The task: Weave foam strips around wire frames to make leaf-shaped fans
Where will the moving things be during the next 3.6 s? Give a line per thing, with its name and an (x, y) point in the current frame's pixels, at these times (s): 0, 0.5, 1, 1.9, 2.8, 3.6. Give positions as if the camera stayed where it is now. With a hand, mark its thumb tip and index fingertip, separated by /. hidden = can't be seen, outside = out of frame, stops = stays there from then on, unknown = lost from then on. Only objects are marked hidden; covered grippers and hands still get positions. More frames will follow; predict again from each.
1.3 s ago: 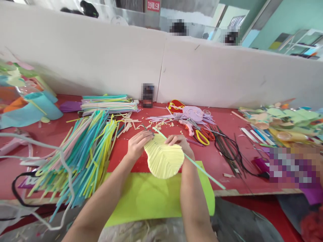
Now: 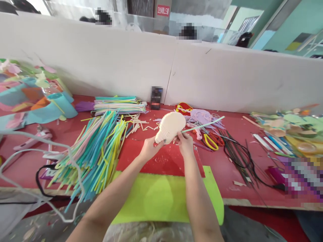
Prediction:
cream woven leaf-shaped fan: (171, 126) (147, 122) (155, 123) stops
pale green strip: (203, 126) (173, 133) (167, 137) stops
light blue strip: hidden hidden hidden (101, 152) (179, 131) (183, 128)
left hand: (163, 142)/(163, 141) (151, 130)/(148, 124) (151, 130)/(155, 128) (150, 129)/(153, 125) (155, 132)/(155, 127) (161, 138)/(159, 129)
right hand: (178, 132)/(176, 135) (170, 134)/(173, 130) (100, 140)/(105, 143) (99, 157)/(105, 161) (166, 135)/(166, 137) (168, 134)/(168, 135)

